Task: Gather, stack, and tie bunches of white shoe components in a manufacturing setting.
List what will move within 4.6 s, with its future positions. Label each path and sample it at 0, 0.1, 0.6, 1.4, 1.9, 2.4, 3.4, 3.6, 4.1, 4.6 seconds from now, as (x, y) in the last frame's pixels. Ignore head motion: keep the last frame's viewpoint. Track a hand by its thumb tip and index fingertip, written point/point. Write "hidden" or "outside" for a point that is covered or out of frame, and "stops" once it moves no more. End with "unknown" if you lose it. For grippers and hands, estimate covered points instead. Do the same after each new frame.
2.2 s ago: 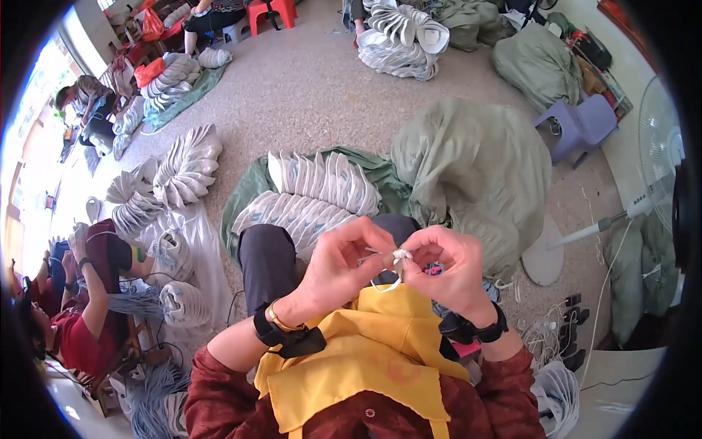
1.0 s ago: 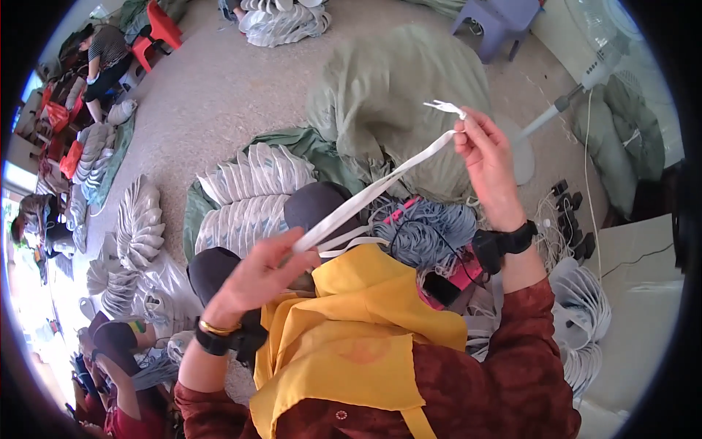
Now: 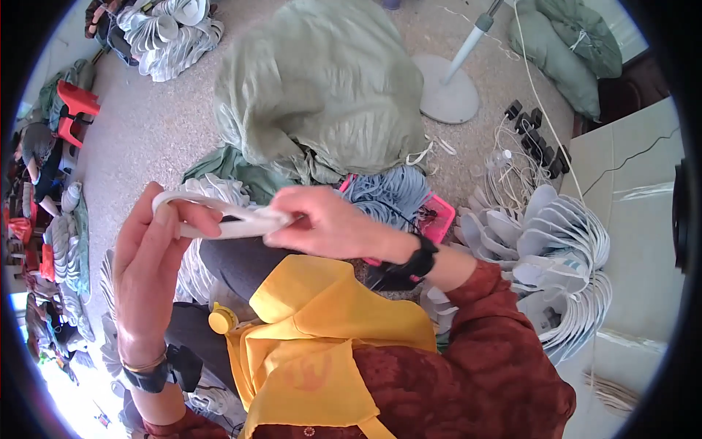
bunch of white shoelaces: (236, 223) (265, 203) (434, 144) (432, 209) (428, 215) stops
single white shoelace: hidden hidden hidden hidden hidden hidden (400, 244) (400, 230) (364, 232) (354, 255)
left hand: (160, 208)/(192, 201) (191, 199)/(214, 200) (257, 242)/(256, 239) (254, 256)/(252, 253) (251, 253)/(251, 253) (250, 254)/(251, 255) (251, 253)/(252, 254) (255, 253)/(257, 253) (299, 257)/(299, 252) (340, 248)/(338, 255)
right hand: (273, 239)/(275, 225) (314, 215)/(316, 210) (441, 151)/(440, 152) (436, 222)/(440, 216) (434, 222)/(435, 216) (389, 256)/(389, 252) (407, 245)/(404, 252) (407, 223)/(403, 232) (370, 233)/(369, 240) (386, 238)/(386, 233)

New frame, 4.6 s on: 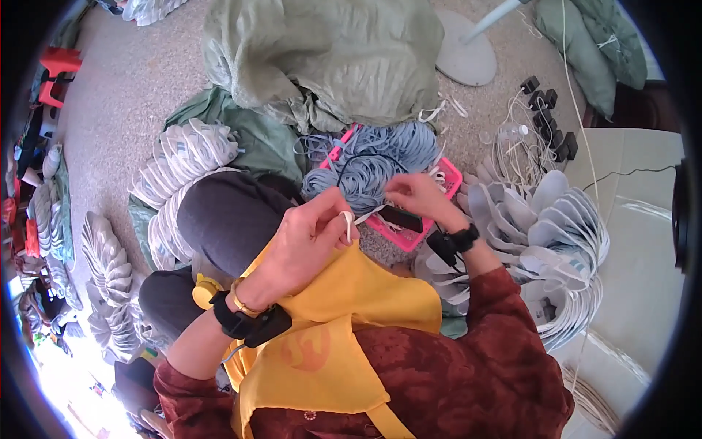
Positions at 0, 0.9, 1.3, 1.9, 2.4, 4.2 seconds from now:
single white shoelace: (358, 219) (344, 204) (315, 216) (245, 251) (219, 278) (256, 241)
black smartphone: (403, 219) (423, 237) (423, 226) (415, 215) stops
left hand: (349, 217)/(346, 225) (333, 202)/(324, 214) (282, 190)/(283, 209) (50, 283)/(54, 233) unknown
right hand: (391, 199)/(391, 194) (438, 237)/(427, 220) (434, 223)/(427, 217) (425, 213)/(421, 201) (422, 217)/(425, 201) (436, 125)/(426, 134)

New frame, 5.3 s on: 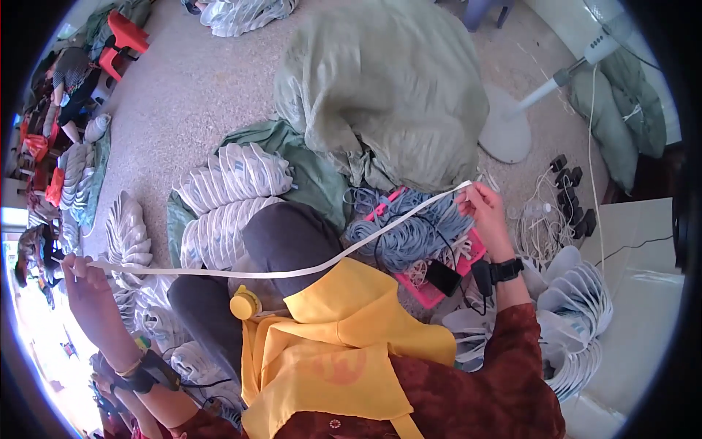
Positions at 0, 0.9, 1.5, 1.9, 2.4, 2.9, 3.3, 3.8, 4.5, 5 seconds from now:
single white shoelace: (291, 273) (259, 288) (257, 292) (235, 289) (271, 271) (323, 258) (344, 249) (388, 214) (329, 243) (301, 233)
left hand: (66, 267)/(70, 257) (89, 283)/(99, 271) (122, 262)/(136, 259) (126, 263)/(146, 260) (175, 243)/(200, 251) (297, 250)/(297, 253) (317, 253)/(310, 246) (330, 258)/(331, 255) (318, 239)/(312, 236) (189, 210)/(185, 218)
right hand: (470, 186)/(460, 188) (435, 177)/(417, 177) (426, 188)/(408, 181) (316, 272)/(307, 258) (320, 227)/(314, 218) (302, 272)/(297, 255) (345, 235)/(339, 233) (400, 192)/(385, 195) (325, 228)/(317, 232) (350, 169)/(339, 163)

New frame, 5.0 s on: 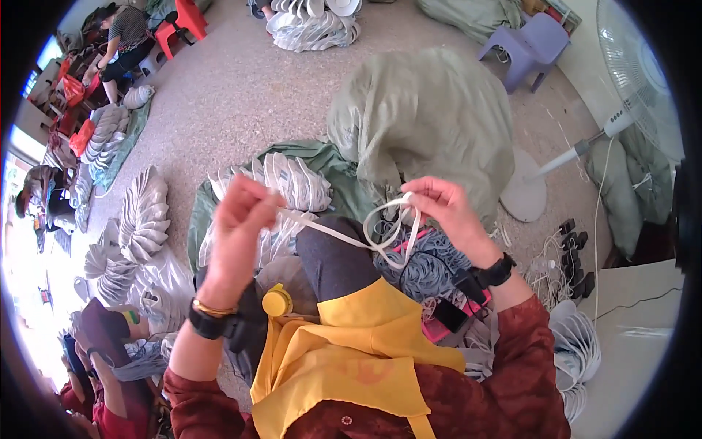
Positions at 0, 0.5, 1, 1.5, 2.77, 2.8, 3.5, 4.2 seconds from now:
single white shoelace: (367, 241) (308, 202) (239, 216) (214, 233) (154, 246) (155, 246) (174, 237) (188, 229)
left hand: (275, 196)/(268, 202) (174, 211)/(173, 213) (111, 250)/(111, 240) (119, 269)/(118, 268) (155, 279)/(157, 282) (158, 275)/(160, 278) (174, 259)/(176, 262) (203, 234)/(200, 236)
right hand: (413, 199)/(403, 193) (380, 169)/(367, 157) (366, 120)/(358, 118) (310, 105)/(300, 99) (219, 208)/(213, 207) (226, 206)/(220, 206) (276, 215)/(269, 212) (270, 217)/(266, 211)

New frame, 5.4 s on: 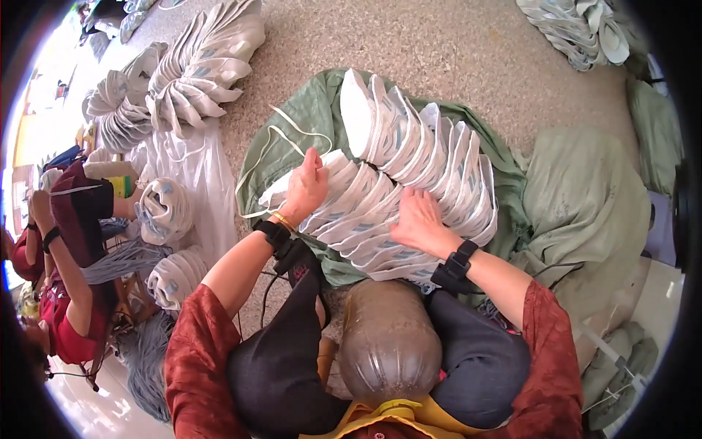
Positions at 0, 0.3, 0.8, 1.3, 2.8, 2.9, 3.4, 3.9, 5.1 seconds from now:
stack of white shoe uppers: (362, 217) (361, 217) (359, 216) (359, 211) (345, 208) (346, 208) (352, 215) stops
left hand: (321, 168)/(317, 162) (325, 169)/(318, 167) (324, 172)/(317, 171) (303, 175)/(297, 177) (299, 185)/(306, 176) (312, 189)/(322, 178) (330, 205)/(339, 191) (336, 207)/(342, 191) (329, 208)/(334, 188)
right hand: (397, 220)/(411, 200) (394, 218)/(404, 199) (399, 220)/(408, 194) (392, 206)/(405, 190) (375, 195)/(370, 198) (377, 195)/(373, 197) (371, 202)/(363, 196) (369, 200)/(359, 184) (366, 193)/(358, 185)

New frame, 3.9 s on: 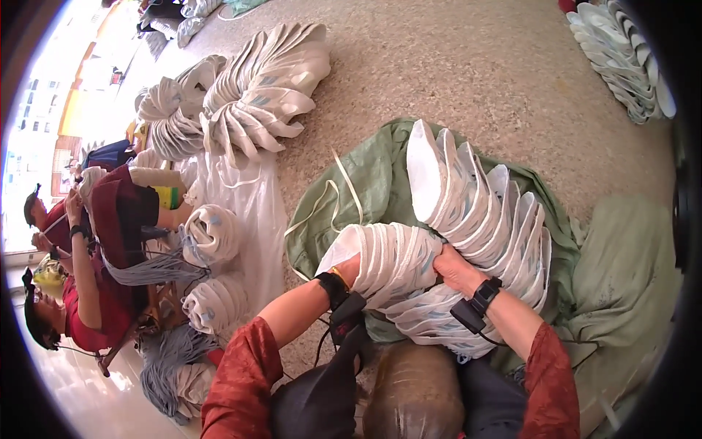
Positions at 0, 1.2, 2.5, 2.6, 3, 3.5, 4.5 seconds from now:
single white shoelace: (322, 194) (323, 195) (322, 191) (324, 192) (328, 194) (352, 218) (344, 198)
stack of white shoe uppers: (397, 272) (398, 273) (400, 270) (400, 272) (401, 274) (426, 310) (426, 293)
left hand: (388, 265)/(396, 248) (381, 266)/(388, 245) (386, 250)/(385, 223) (387, 251)/(387, 224) (380, 245)/(362, 214) (456, 287)/(456, 279) (438, 266)/(432, 261)
right hand: (422, 261)/(415, 243) (421, 255)/(413, 244) (434, 268)/(434, 269) (435, 271)/(437, 274) (447, 275)/(448, 277) (475, 277)/(471, 279) (485, 339)/(481, 327)

